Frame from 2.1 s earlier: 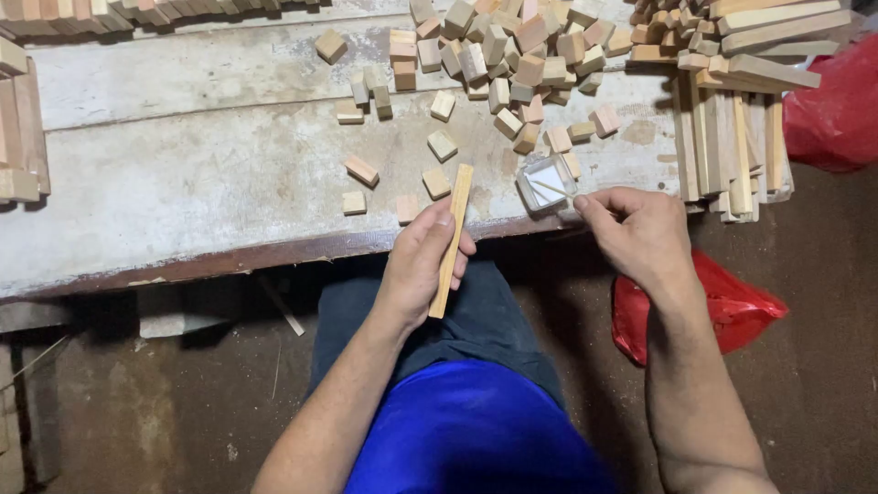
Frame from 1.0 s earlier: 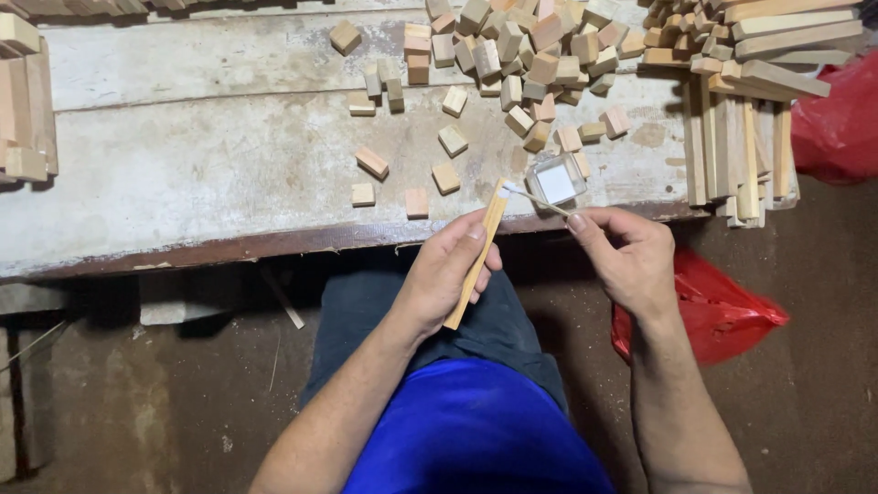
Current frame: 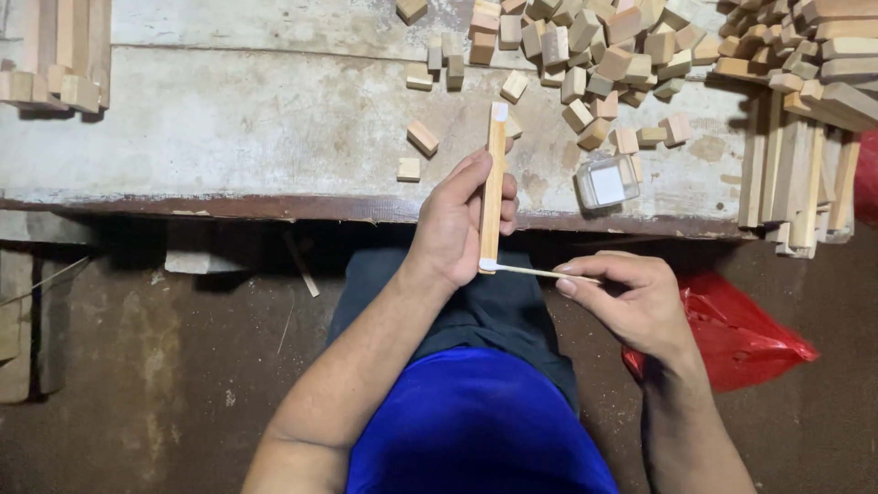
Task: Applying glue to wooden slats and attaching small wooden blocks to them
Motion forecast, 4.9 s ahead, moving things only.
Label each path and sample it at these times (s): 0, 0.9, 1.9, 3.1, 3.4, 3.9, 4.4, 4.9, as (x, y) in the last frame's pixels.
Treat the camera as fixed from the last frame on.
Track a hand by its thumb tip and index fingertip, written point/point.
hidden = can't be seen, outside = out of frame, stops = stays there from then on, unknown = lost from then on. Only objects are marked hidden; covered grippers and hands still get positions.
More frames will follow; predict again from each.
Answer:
yellowish wooden slat: (494, 188) (490, 190) (466, 224) (483, 211) (485, 208) (494, 212) (499, 217) (503, 221)
thin glue applicator stick: (543, 273) (543, 277) hidden (648, 197) stops
small tan wooden block: (497, 158) (497, 158) (497, 158) (517, 201) (517, 204) (521, 214) (529, 218) (531, 225)
left hand: (483, 156)/(503, 142) (480, 156)/(503, 142) (464, 194)/(477, 179) (500, 238)/(498, 176) (507, 235)/(498, 180) (517, 244)/(507, 188) (524, 249)/(512, 195) (529, 252)/(517, 210)
right hand: (560, 285)/(561, 275) (564, 290)/(564, 278) (555, 190)/(562, 168) (504, 223)/(543, 183) (507, 232)/(541, 189) (524, 225)/(531, 188) (533, 229)/(535, 191) (528, 239)/(519, 202)

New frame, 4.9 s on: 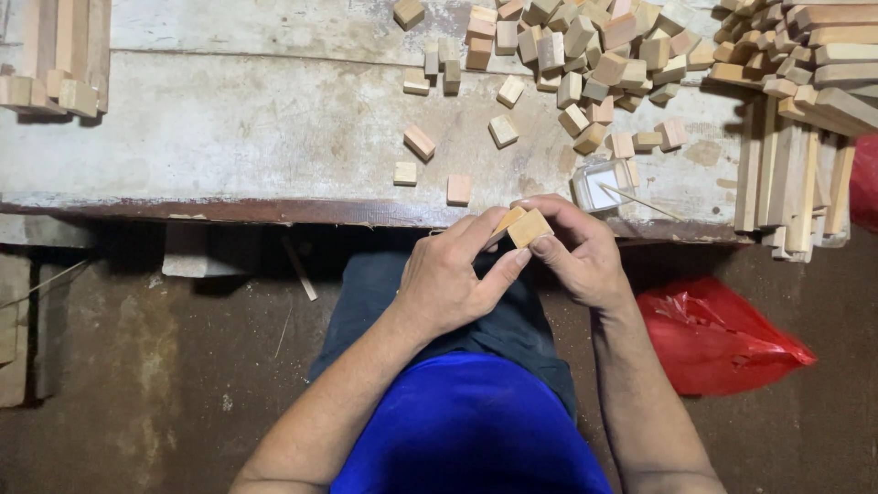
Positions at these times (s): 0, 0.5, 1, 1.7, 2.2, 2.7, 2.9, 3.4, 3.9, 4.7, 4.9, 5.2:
yellowish wooden slat: (502, 225) (476, 299) (482, 298) (480, 300) (468, 258) (470, 296) (474, 330) (414, 284) (423, 264) (440, 255) (445, 257) (441, 288)
small tan wooden block: (530, 229) (531, 237) (528, 231) (527, 232) (469, 169) (417, 293) (415, 354) (402, 355) (408, 334) (417, 343) (420, 346) (429, 363)
small pinkish wooden block: (418, 141) (418, 141) (418, 141) (418, 141) (418, 141) (418, 141) (418, 141) (425, 131) (476, 186) (467, 214) (469, 217) (469, 228)
left hand: (528, 256)/(516, 214) (505, 227)/(524, 238) (506, 224)/(517, 242) (503, 230)/(517, 241) (444, 178)/(468, 183) (431, 210)/(471, 264) (486, 324)/(495, 297) (416, 276)/(423, 221) (433, 231)/(441, 212) (479, 239)/(468, 202) (475, 232)/(478, 214) (457, 221)/(477, 232)
right hand: (526, 243)/(516, 206) (540, 237)/(517, 229) (543, 232)/(519, 224) (535, 239)/(508, 225) (511, 235)/(493, 232) (503, 323)/(521, 317) (513, 338)/(526, 327) (431, 143)/(447, 134) (502, 182)/(506, 163) (489, 215)/(493, 182) (492, 217)/(487, 192) (494, 230)/(485, 207)

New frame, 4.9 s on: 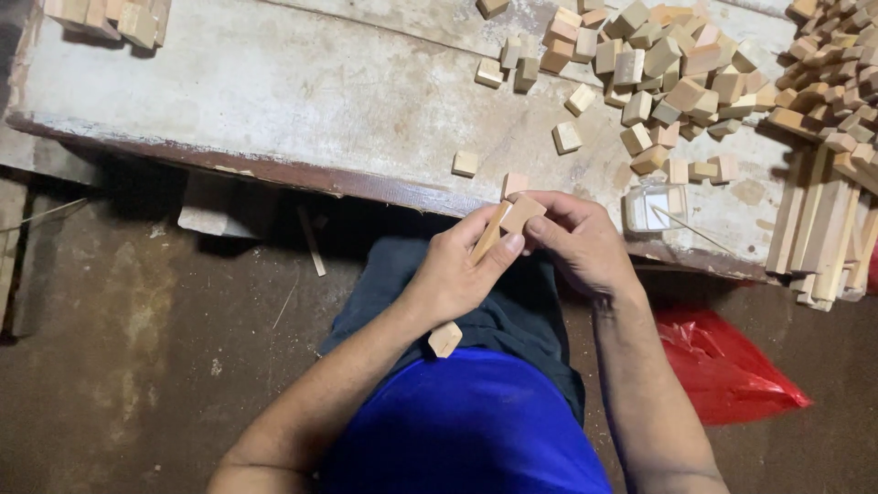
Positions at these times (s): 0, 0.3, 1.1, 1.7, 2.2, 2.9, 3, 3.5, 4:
yellowish wooden slat: (477, 252) (468, 283) (469, 289) (488, 282) (482, 278) (485, 269) (479, 259) (413, 160) outside
small tan wooden block: (444, 339) (450, 357) (448, 362) (476, 359) (472, 352) (476, 344) (477, 334) (449, 234) (265, 38)
small pinkish wooden block: (523, 215) (520, 227) (526, 237) (529, 210) (517, 198) (509, 190) (500, 177) (385, 63) outside
left hand: (515, 232)/(515, 215) (497, 218)/(512, 233) (503, 227)/(511, 246) (503, 210)/(518, 223) (491, 206)/(513, 216) (481, 221)/(514, 223) (472, 211)/(502, 213) (380, 113)/(406, 100) (199, 76)/(210, 72)
right hand: (528, 221)/(521, 195) (528, 234)/(518, 209) (530, 242)/(505, 225) (527, 206)/(516, 216) (510, 194)/(516, 213) (518, 183)/(502, 206) (522, 165)/(497, 174) (414, 175)/(428, 176) outside

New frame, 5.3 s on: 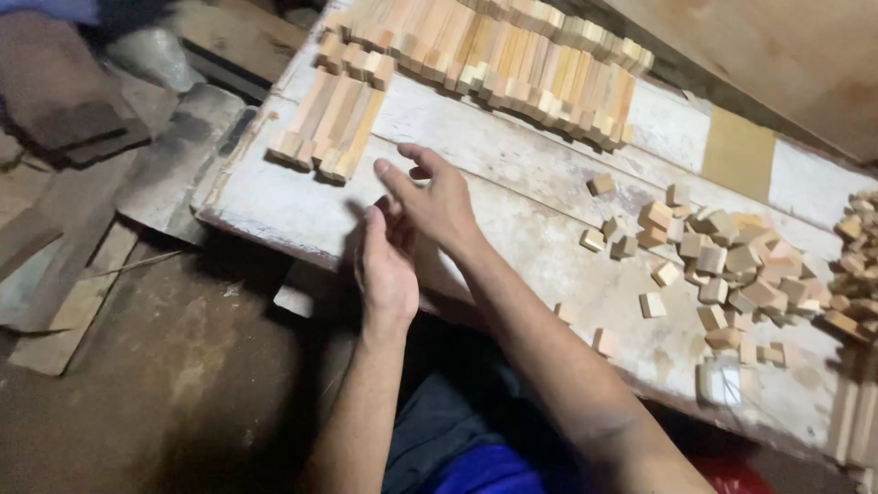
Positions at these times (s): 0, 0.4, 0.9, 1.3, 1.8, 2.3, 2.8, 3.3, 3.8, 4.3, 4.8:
brown wooden slat: hidden hidden hidden hidden hidden hidden hidden (779, 423) (792, 401) stops
light wooden slat: hidden hidden hidden hidden hidden hidden hidden hidden hidden outside (763, 396)
left hand: (367, 205)/(386, 190) (481, 250)/(557, 216) (680, 325)/(694, 305) (699, 368)/(710, 350) (813, 398)/(779, 365) (815, 401)/(804, 384) (790, 394)/(785, 381) (817, 399)/(806, 381) (843, 413)/(832, 394) (833, 400)/(829, 392) (743, 380)/(728, 367)
right hand: (375, 165)/(399, 152) (520, 309)/(509, 295) (643, 379)/(624, 388) (692, 408)/(715, 358) outside outside outside (813, 356)/(809, 367) outside outside outside/(758, 469)

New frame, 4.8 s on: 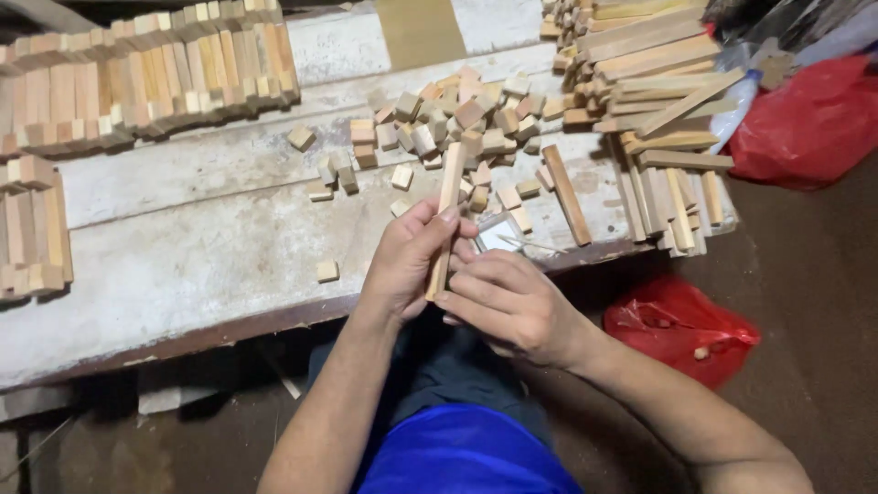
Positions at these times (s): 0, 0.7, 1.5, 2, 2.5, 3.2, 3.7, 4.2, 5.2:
thin glue applicator stick: (532, 246) (516, 225) (475, 249) (461, 256) (422, 325) (409, 328) (447, 277) (467, 252) (467, 252)
light wooden slat: (444, 222) (414, 288) (427, 297) (430, 308) (406, 270) (400, 269) (399, 271) (442, 280) (421, 262)
small tan wooden block: (479, 199) (479, 199) (479, 199) (479, 199) (479, 199) (479, 199) (479, 199) (479, 199) (457, 264)
left hand: (453, 212)/(460, 204) (407, 266)/(425, 257) (417, 277)/(440, 264) (419, 284)/(443, 268) (388, 250)/(414, 234) (379, 249)/(408, 233) (382, 251)/(409, 235) (432, 248)/(454, 241) (456, 290)/(427, 238)
right hand: (465, 321)/(434, 297) (530, 233)/(533, 228) (502, 256)/(496, 255) (496, 257)/(491, 262) (469, 330)/(467, 321) (471, 337)/(469, 323) (511, 291)/(513, 278) (523, 192)/(538, 189) (478, 261)/(481, 266)

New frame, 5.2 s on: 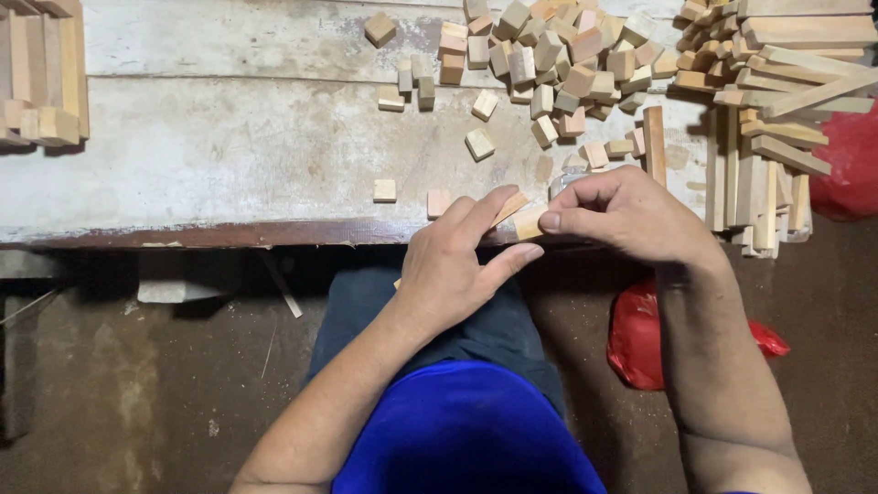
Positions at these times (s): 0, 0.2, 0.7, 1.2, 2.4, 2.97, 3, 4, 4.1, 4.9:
light wooden slat: (499, 214) (494, 217) (501, 215) (391, 286) (488, 302) (487, 301) (487, 301) (481, 288) (481, 288) (470, 252)
small tan wooden block: (530, 224) (525, 219) (524, 223) (527, 220) (536, 236) (533, 233) (533, 233) (507, 204) (507, 204) (428, 189)
left hand: (533, 253)/(513, 188) (528, 248)/(507, 193) (523, 250)/(503, 193) (523, 249)/(505, 198) (512, 233)/(525, 248) (508, 232)/(518, 247) (508, 232)/(518, 247) (483, 217)/(503, 224) (483, 218)/(503, 224) (445, 223)/(459, 198)
right hand: (552, 225)/(551, 231) (546, 215)/(542, 224) (523, 227)/(529, 246) (519, 221)/(522, 238) (549, 240)/(518, 231) (543, 241)/(516, 239) (544, 242)/(517, 240) (502, 200)/(496, 222) (502, 201)/(496, 222) (485, 274)/(478, 271)

